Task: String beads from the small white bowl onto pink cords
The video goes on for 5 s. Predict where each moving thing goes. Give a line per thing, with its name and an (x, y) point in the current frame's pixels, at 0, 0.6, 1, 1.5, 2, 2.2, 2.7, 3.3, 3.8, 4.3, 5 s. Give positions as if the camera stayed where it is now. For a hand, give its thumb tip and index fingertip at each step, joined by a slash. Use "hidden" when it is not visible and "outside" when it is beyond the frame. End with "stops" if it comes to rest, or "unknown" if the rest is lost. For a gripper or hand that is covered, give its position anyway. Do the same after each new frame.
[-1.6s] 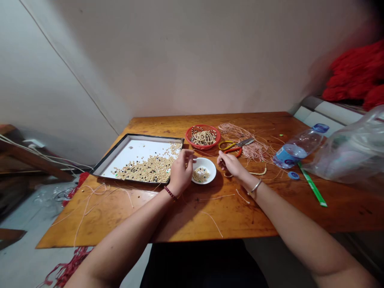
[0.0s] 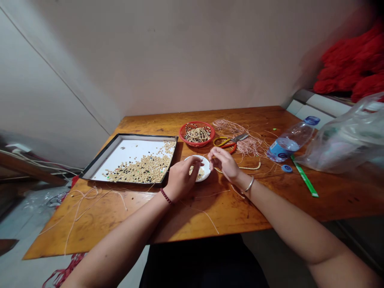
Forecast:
pink cord being beaded: (214, 162) (209, 152) (208, 155) (206, 157) (206, 153) (206, 153) (209, 150) (205, 158) (206, 158) (208, 150) (204, 161)
left hand: (200, 165)/(201, 163) (203, 170)/(203, 169) (202, 167)/(199, 167) (202, 168)/(199, 166) (201, 164)/(198, 162) (200, 164)/(197, 162) (201, 165)/(199, 163) (199, 165)/(199, 162) (199, 165)/(200, 164) (192, 155)/(192, 157) (199, 159)/(196, 162)
right hand: (211, 150)/(213, 157) (211, 149)/(210, 154) (207, 153)/(207, 158) (204, 155)/(205, 160) (203, 153)/(203, 157) (204, 151)/(205, 157) (210, 147)/(209, 153) (208, 157)/(205, 162) (203, 156)/(208, 162) (213, 147)/(211, 155) (203, 157)/(202, 166)

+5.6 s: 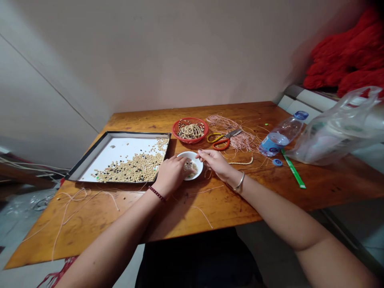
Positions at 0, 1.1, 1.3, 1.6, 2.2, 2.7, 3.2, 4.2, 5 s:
left hand: (193, 171)/(190, 162) (192, 168)/(189, 168) (190, 165)/(189, 165) (191, 160)/(190, 160) (192, 158)/(186, 152) (192, 159)/(187, 151) (195, 163)/(193, 161) (183, 155)/(180, 156) (187, 170)/(181, 175)
right hand: (198, 151)/(197, 159) (195, 158)/(193, 158) (197, 156)/(195, 157) (198, 155)/(198, 159) (199, 161)/(202, 166) (200, 162)/(204, 167) (198, 162)/(201, 168) (202, 151)/(205, 161) (198, 156)/(199, 163)

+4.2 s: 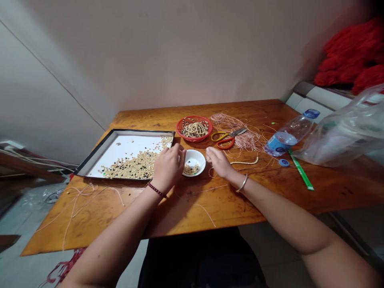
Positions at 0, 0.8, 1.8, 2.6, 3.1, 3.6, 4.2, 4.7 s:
pink cord being beaded: (209, 162) (206, 163) (206, 162) (202, 160) (202, 160) (202, 158) (202, 158) (199, 159)
left hand: (187, 153)/(184, 154) (191, 167)/(184, 173) (197, 171)/(196, 172) (195, 155)/(195, 156) (196, 157)/(195, 157) (197, 157)/(196, 157) (196, 155)/(196, 158) (198, 161)/(196, 159)
right hand: (206, 149)/(209, 159) (202, 154)/(203, 161) (203, 153)/(202, 161) (199, 157)/(212, 166) (199, 160)/(210, 169) (200, 156)/(213, 165) (199, 157)/(210, 168) (199, 157)/(206, 168)

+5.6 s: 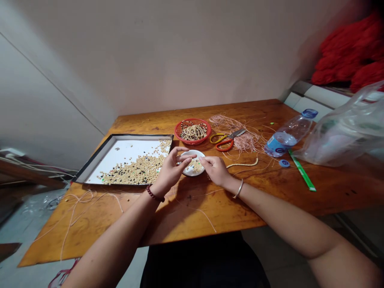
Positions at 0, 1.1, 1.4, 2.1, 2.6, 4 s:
pink cord being beaded: (199, 159) (200, 161) (199, 162) (208, 159) (205, 159) (198, 160)
left hand: (193, 159)/(188, 152) (189, 165)/(199, 164) (191, 164)/(193, 160) (194, 174)/(190, 178) (197, 177)/(196, 176) (196, 162)/(187, 159)
right hand: (199, 158)/(208, 170) (200, 159)/(202, 171) (199, 160)/(199, 170) (207, 148)/(206, 151) (203, 151)/(203, 158) (198, 161)/(209, 169)

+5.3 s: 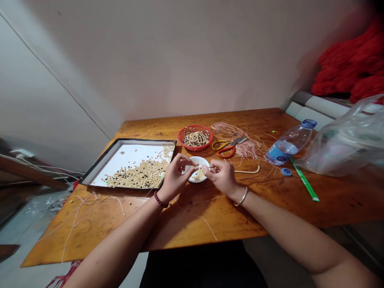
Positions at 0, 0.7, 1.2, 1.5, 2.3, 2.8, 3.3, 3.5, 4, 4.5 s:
left hand: (198, 168)/(189, 164) (199, 169)/(192, 166) (198, 170)/(191, 164) (198, 168)/(187, 160) (198, 169)/(189, 161) (199, 170)/(189, 161) (200, 171)/(194, 170) (201, 173)/(199, 172) (199, 169)/(194, 169) (197, 165)/(195, 166)
right hand: (203, 166)/(215, 175) (202, 167)/(211, 176) (199, 167)/(202, 176) (202, 164)/(201, 171) (200, 168)/(207, 174) (200, 167)/(206, 173) (202, 167)/(204, 175) (202, 167)/(203, 176) (201, 166)/(201, 170) (201, 165)/(202, 173)

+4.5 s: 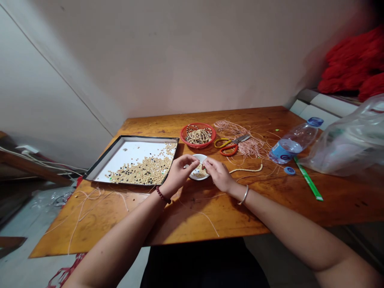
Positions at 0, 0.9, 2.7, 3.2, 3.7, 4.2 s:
left hand: (200, 162)/(198, 163) (204, 166)/(205, 168) (184, 150)/(185, 152) (178, 149)/(180, 150) (174, 148)/(176, 148) (201, 163)/(196, 158)
right hand: (204, 162)/(205, 171) (205, 160)/(199, 151) (206, 158)/(207, 164) (209, 156)/(210, 161) (210, 157)/(212, 163) (210, 155)/(209, 158)

